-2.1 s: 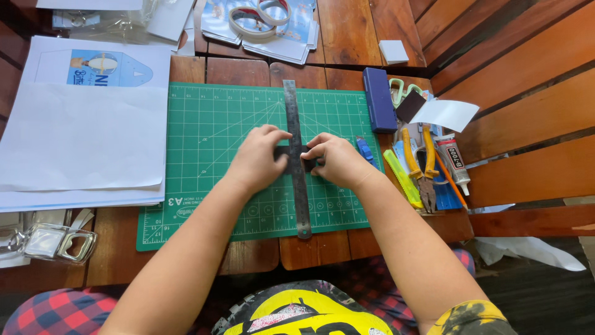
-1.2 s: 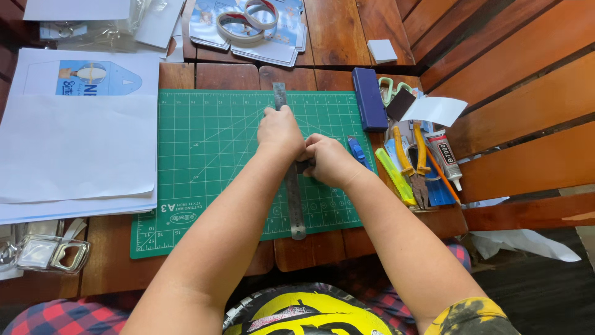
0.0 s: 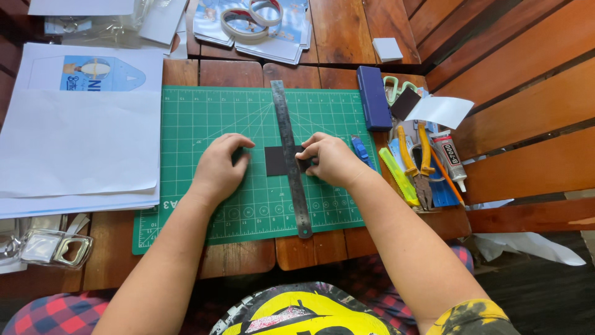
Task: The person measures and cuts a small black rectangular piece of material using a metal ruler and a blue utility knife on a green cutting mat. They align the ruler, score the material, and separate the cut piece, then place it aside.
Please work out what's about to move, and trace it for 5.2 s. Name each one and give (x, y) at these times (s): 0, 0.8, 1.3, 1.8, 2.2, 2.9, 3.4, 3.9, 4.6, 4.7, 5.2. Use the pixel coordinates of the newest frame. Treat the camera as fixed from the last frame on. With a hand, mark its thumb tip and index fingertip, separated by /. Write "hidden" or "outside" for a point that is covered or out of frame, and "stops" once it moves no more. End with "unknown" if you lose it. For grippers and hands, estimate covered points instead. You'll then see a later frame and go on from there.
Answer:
left hand: (245, 158)/(251, 147) (276, 165)/(275, 162) (275, 168)/(277, 156) (282, 164)/(287, 156) (308, 191)/(286, 152) (293, 187)/(286, 157) (275, 173)/(276, 151) (279, 170)/(275, 152) (279, 171)/(277, 144) (281, 164)/(274, 144) (276, 172)/(276, 141)
right hand: (309, 175)/(300, 159) (309, 174)/(303, 158) (308, 174)/(299, 162) (308, 174)/(297, 162) (308, 174)/(298, 162) (308, 174)/(299, 164) (309, 173)/(296, 144) stops

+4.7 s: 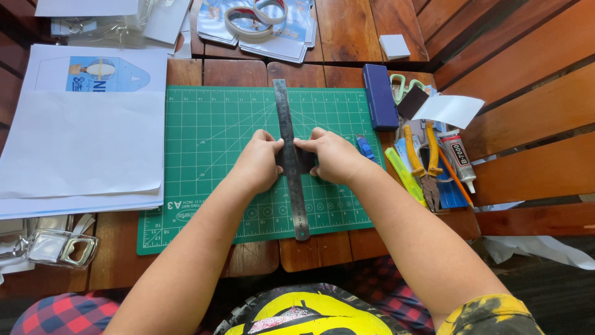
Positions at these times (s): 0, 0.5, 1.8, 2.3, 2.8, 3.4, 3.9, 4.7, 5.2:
left hand: (286, 164)/(278, 144) (281, 172)/(281, 141) (280, 172)/(285, 141) (280, 172)/(285, 141) (280, 172)/(284, 141) (282, 166)/(289, 142) (280, 147)/(289, 142) (275, 169)/(286, 151) (278, 177)/(288, 151)

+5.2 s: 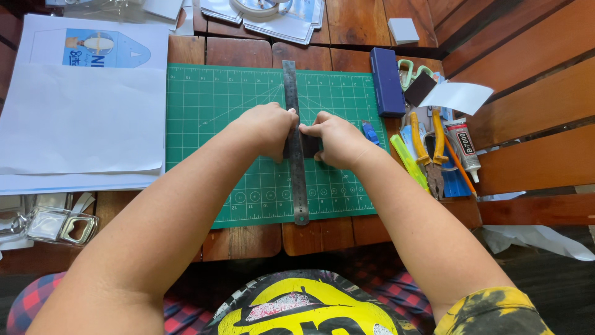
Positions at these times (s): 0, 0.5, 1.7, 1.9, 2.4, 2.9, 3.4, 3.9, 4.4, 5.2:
left hand: (281, 160)/(292, 134) (271, 159)/(289, 131) (294, 119)/(285, 127) (293, 119)/(284, 131) (294, 119)/(285, 134) (293, 119)/(284, 133) (295, 117)/(283, 132) (295, 117)/(284, 133) (292, 121)/(287, 132) (282, 141)/(292, 122)
right hand: (317, 158)/(302, 131) (318, 158)/(303, 132) (296, 223)/(292, 217) (297, 223)/(294, 221) (313, 210)/(313, 205) (304, 226)/(310, 225) (305, 223)/(309, 221) (315, 215)/(307, 206) (321, 197)/(315, 190) (304, 220)/(302, 215)

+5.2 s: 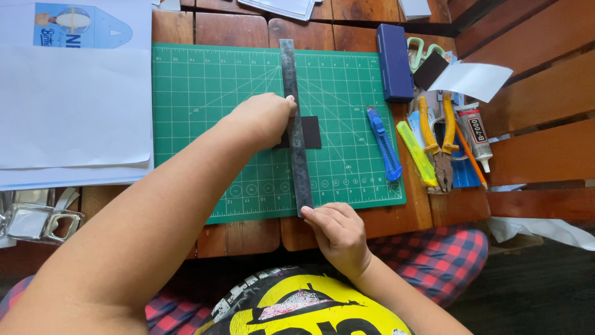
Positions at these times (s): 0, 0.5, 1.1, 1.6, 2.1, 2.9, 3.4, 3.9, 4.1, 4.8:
left hand: (280, 130)/(290, 108) (290, 113)/(287, 114) (279, 129)/(289, 118) (278, 133)/(290, 117) (276, 128)/(291, 115) (283, 125)/(294, 112) (276, 131)/(294, 109) (278, 130)/(294, 110) (274, 129)/(294, 110) (291, 119)/(290, 123)
right hand: (303, 216)/(301, 211) (301, 219)/(299, 211) (305, 216)/(296, 206) (309, 218)/(298, 206) (304, 218)/(295, 209) (307, 218)/(298, 208) (309, 218)/(299, 209) (301, 220)/(309, 218) (299, 220)/(306, 220) (310, 211)/(314, 203)

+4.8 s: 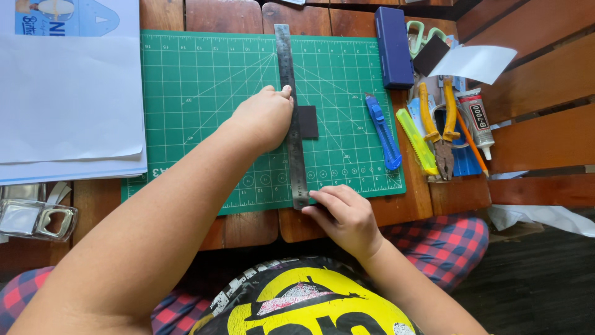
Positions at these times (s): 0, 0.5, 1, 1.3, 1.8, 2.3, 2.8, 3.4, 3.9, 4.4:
left hand: (287, 108)/(286, 112) (284, 112)/(286, 111) (284, 110)/(286, 109) (288, 108)/(286, 109) (291, 104)/(286, 108) (272, 119)/(287, 108) (272, 122)/(289, 105) (281, 120)/(288, 107) (282, 124)/(283, 112) (274, 129)/(297, 67)
right hand: (307, 202)/(311, 194) (312, 200)/(313, 197) (309, 208)/(316, 205) (307, 206)/(314, 204) (308, 206)/(314, 204) (293, 211)/(294, 204) (294, 210)/(295, 203) (308, 202)/(310, 190) (297, 207)/(298, 202) (299, 209)/(300, 204)

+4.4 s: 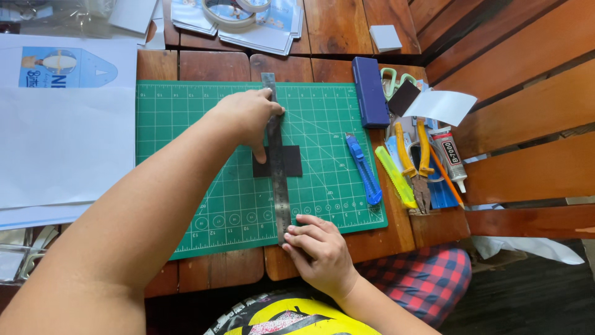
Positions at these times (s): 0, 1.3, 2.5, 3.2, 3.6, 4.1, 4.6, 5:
left hand: (261, 167)/(283, 110) (258, 167)/(279, 108) (280, 186)/(277, 141) (281, 195)/(273, 136) stops
right hand: (284, 245)/(285, 240) (285, 245)/(284, 240) (285, 245)/(285, 239) (300, 194)/(296, 182) (300, 177)/(290, 156) stops

